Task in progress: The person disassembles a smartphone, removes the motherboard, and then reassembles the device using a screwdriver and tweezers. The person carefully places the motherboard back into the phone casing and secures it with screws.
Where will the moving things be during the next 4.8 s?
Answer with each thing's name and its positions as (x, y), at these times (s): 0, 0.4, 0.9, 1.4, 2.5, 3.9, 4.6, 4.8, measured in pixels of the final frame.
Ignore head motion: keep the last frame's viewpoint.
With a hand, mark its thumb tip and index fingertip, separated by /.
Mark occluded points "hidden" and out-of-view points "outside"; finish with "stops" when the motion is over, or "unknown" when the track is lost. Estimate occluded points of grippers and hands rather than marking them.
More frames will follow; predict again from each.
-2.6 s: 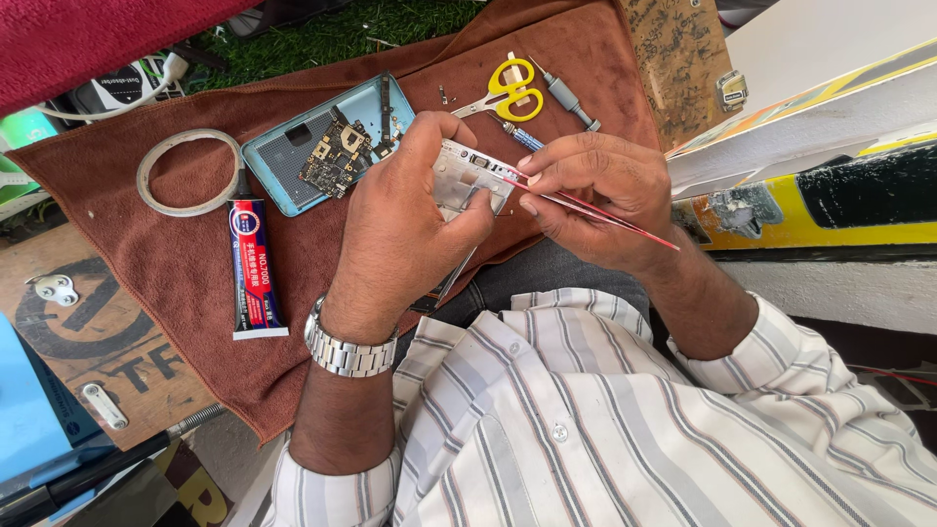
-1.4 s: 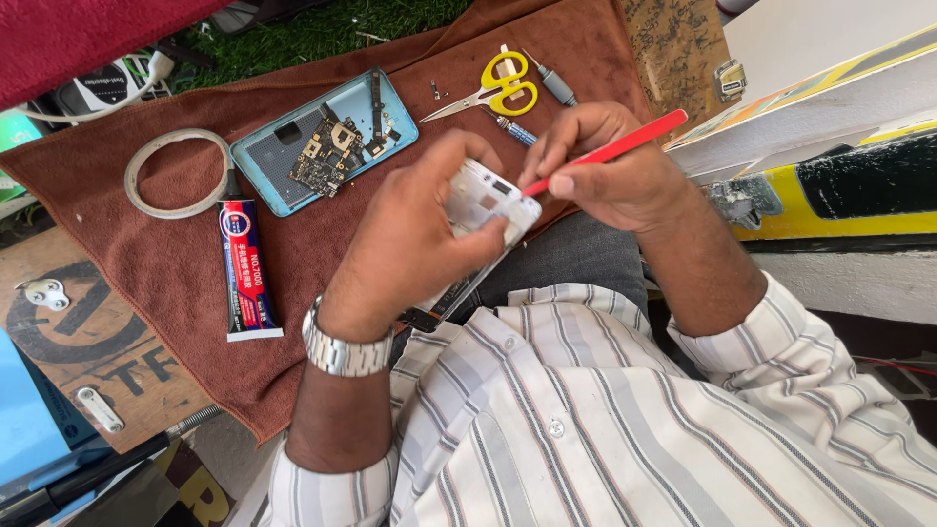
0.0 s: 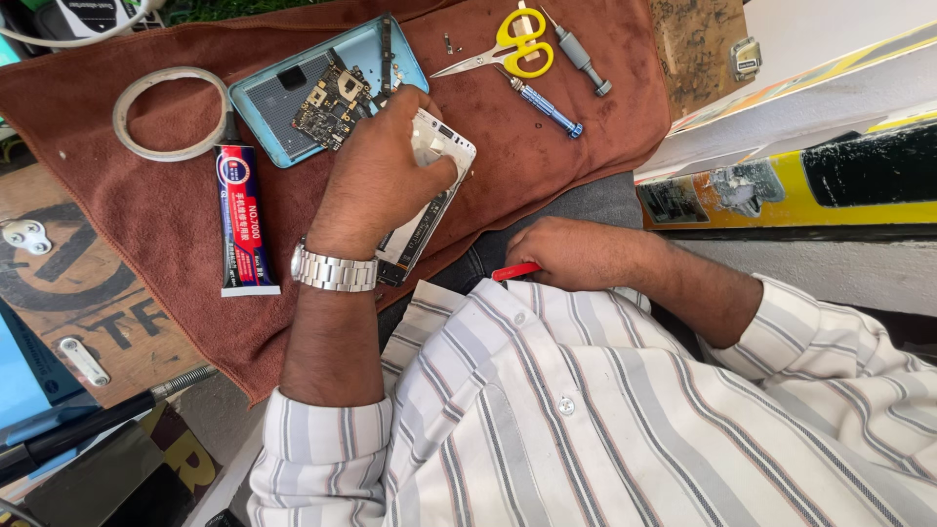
white smartphone chassis: (419, 202) (412, 197) (354, 143) (441, 130) (451, 154) (440, 160) stops
red tweezers: (515, 271) (503, 257) (499, 75) (587, 105) (520, 219) (504, 181) (506, 196) (508, 199)
left hand: (448, 169)/(429, 121) (442, 146)/(414, 117) (306, 80)/(308, 70) (375, 128)/(360, 69) (419, 205)/(410, 199) (413, 207)/(407, 192) stops
right hand: (524, 290)/(512, 282) (515, 280)/(508, 274) (465, 95)/(470, 83) (589, 70)/(575, 114) (482, 214)/(485, 209) (476, 197)/(470, 191) (469, 208)/(468, 202) (464, 213)/(464, 201)

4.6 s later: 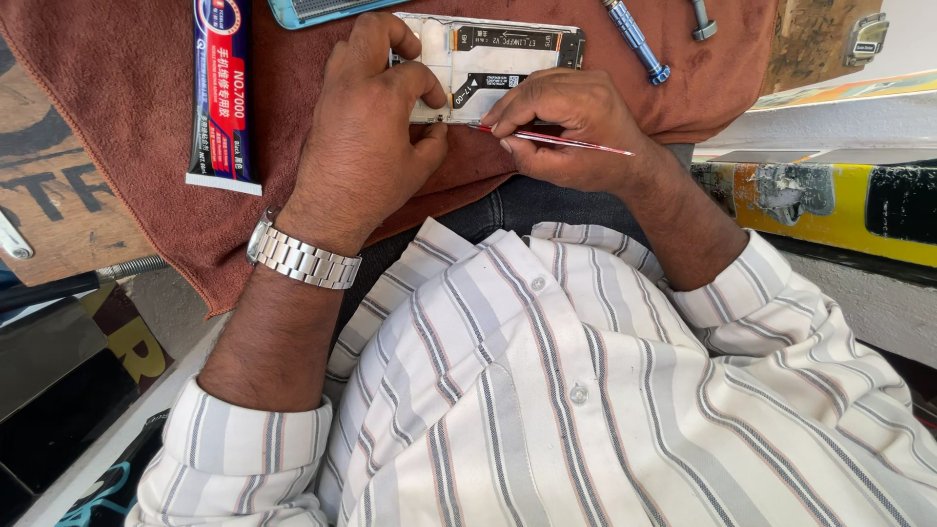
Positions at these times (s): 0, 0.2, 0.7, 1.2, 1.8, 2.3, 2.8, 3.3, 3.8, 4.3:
red tweezers: (549, 139) (552, 144) (538, 131) (534, 152) (550, 148) (550, 145) (558, 146) (552, 144) (543, 145) (540, 146)
right hand: (500, 144)/(503, 136) (494, 148)/(498, 133) (490, 138)/(503, 123) (481, 146)/(497, 136) (505, 140)/(513, 141) (503, 137)/(505, 143) (500, 138)/(515, 141) (496, 137)/(508, 142) (493, 135)/(498, 141) (487, 136)/(495, 142)

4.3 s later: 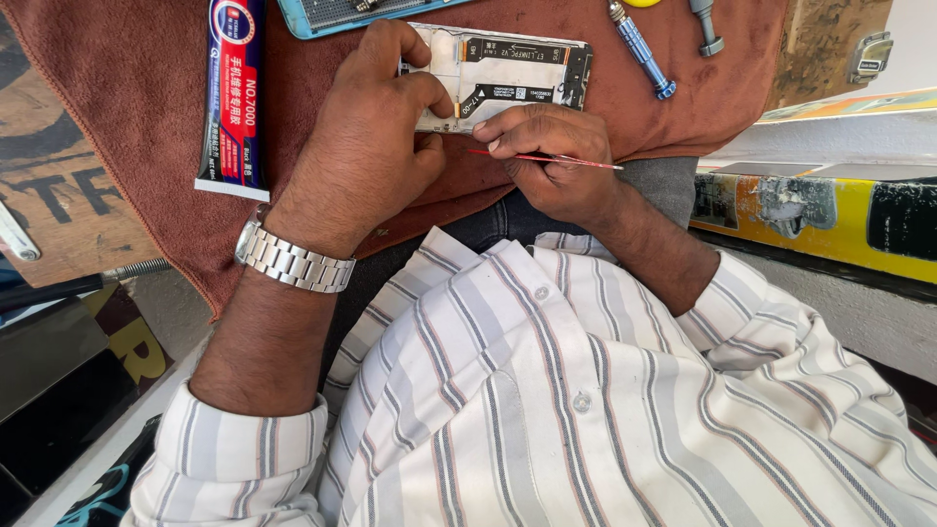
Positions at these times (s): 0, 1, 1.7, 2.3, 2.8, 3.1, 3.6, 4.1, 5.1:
red tweezers: (546, 158) (527, 149) (522, 144) (519, 147) (513, 142) (511, 141) (519, 139) (557, 113) (637, 56)
left hand: (432, 141)/(439, 112) (429, 140)/(436, 111) (428, 140)/(435, 117) (422, 139)/(431, 122) (417, 140)/(431, 122) (421, 140)/(430, 122) (417, 143)/(427, 124) (436, 142)/(427, 134) outside
right hand: (494, 147)/(502, 153) (484, 147)/(481, 146) (475, 142)/(474, 141) (484, 147)/(473, 145) (477, 143)/(467, 139) (477, 141)/(465, 139) (479, 136)/(472, 136) (494, 128)/(504, 116) (579, 63)/(595, 47)

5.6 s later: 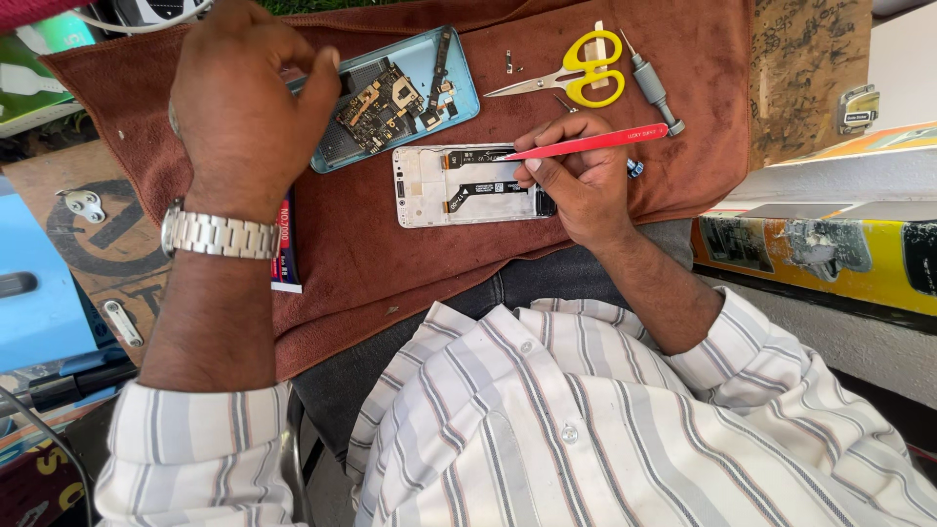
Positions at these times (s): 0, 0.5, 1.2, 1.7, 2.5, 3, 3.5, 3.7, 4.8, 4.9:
red tweezers: (583, 145) (584, 143) (582, 145) (582, 146) (581, 145) (578, 141) (580, 141) (583, 138) (678, 58) (675, 57)
left hand: (326, 62)/(304, 73) outside outside unknown
right hand: (535, 156)/(545, 144) (531, 156)/(541, 143) (530, 156)/(539, 142) (530, 156)/(538, 142) (531, 157)/(539, 143) (528, 156)/(537, 142) (529, 156)/(537, 140) (530, 153)/(538, 137) (678, 77)/(693, 63) (660, 102)/(665, 90)

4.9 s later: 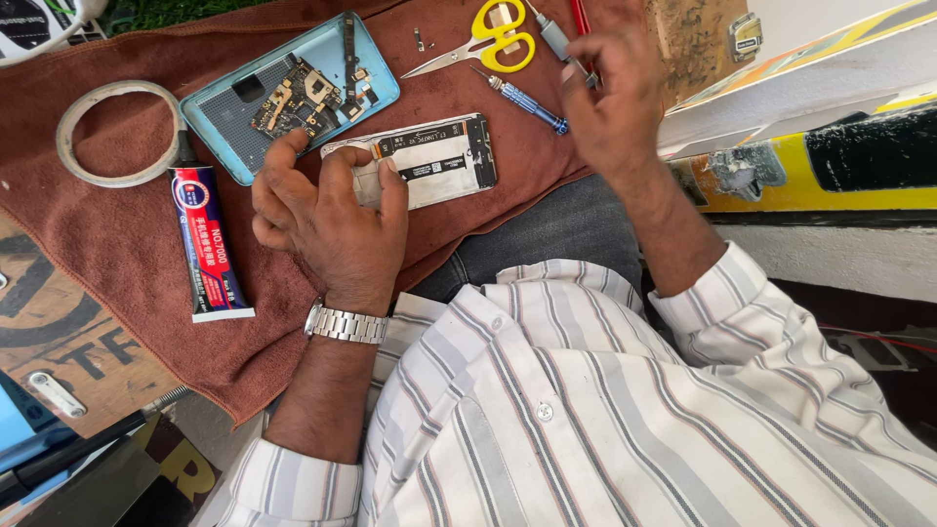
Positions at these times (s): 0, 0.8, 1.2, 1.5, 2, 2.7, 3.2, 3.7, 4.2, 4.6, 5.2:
grey screwdriver: (556, 40) (556, 40) (562, 49) (574, 44) (600, 65) (523, 94) (504, 121) (488, 135) (451, 133) (453, 141) (468, 140)
left hand: (385, 170)/(364, 168) (419, 174)/(412, 171) (479, 168)/(467, 155) (483, 170)/(468, 164) (417, 157)/(408, 167) (145, 270)/(71, 244) (477, 197)/(438, 137) (477, 196)/(431, 136) (473, 199)/(425, 142) (476, 194)/(424, 139) (476, 191)/(427, 139)
right hand: (570, 68)/(573, 56) (537, 104)/(545, 88) (557, 80)/(581, 57) (572, 71)/(590, 60) (595, 77)/(600, 52) (514, 103)/(570, 38) (503, 135)/(552, 83) (480, 136)/(505, 111) (454, 133)/(452, 102) (498, 151)/(480, 119) (504, 156)/(489, 127)

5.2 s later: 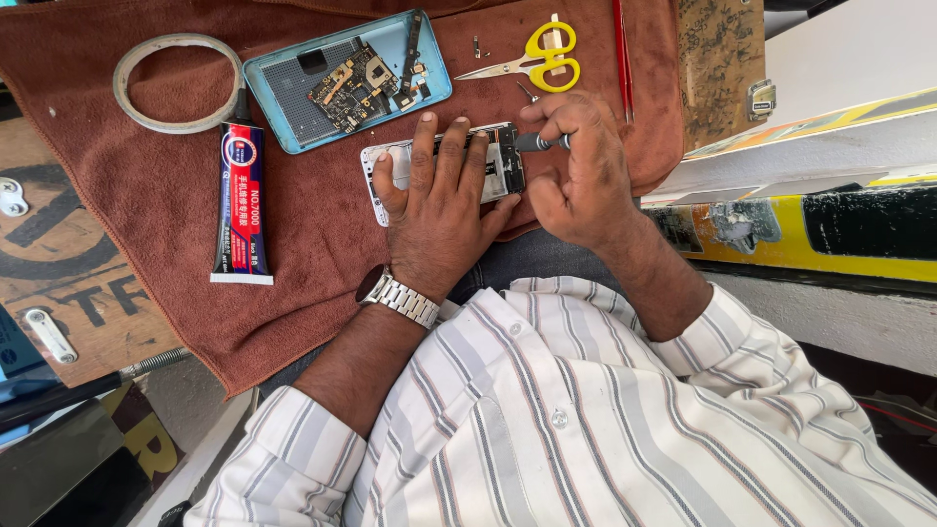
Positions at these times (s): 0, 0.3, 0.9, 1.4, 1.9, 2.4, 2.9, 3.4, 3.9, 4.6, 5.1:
white smartphone chassis: (444, 171) (445, 170) (441, 172) (442, 172) (445, 171) (442, 172) (463, 171) stops
grey screwdriver: (537, 142) (552, 143) (570, 135) (569, 135) (566, 140) (562, 140) (558, 143) (557, 141) (561, 141) (570, 145) (585, 140)
left hand: (514, 197)/(477, 141) (508, 195)/(488, 159) (500, 205)/(499, 157) (501, 210)/(500, 160) (501, 201)/(499, 156) (502, 199)/(496, 156) (413, 142)/(375, 81) (412, 133)/(385, 65) (449, 127)/(444, 85) (528, 171)/(523, 137) (475, 111)/(467, 106)
right hand: (552, 166)/(548, 136) (578, 169)/(579, 133) (584, 157)/(599, 117) (584, 155)/(596, 114) (577, 154)/(588, 120) (547, 140)/(568, 129) (544, 143)/(566, 125) (569, 157)/(575, 126) (573, 154)/(576, 124) (593, 176)/(599, 137) (589, 154)/(615, 127)

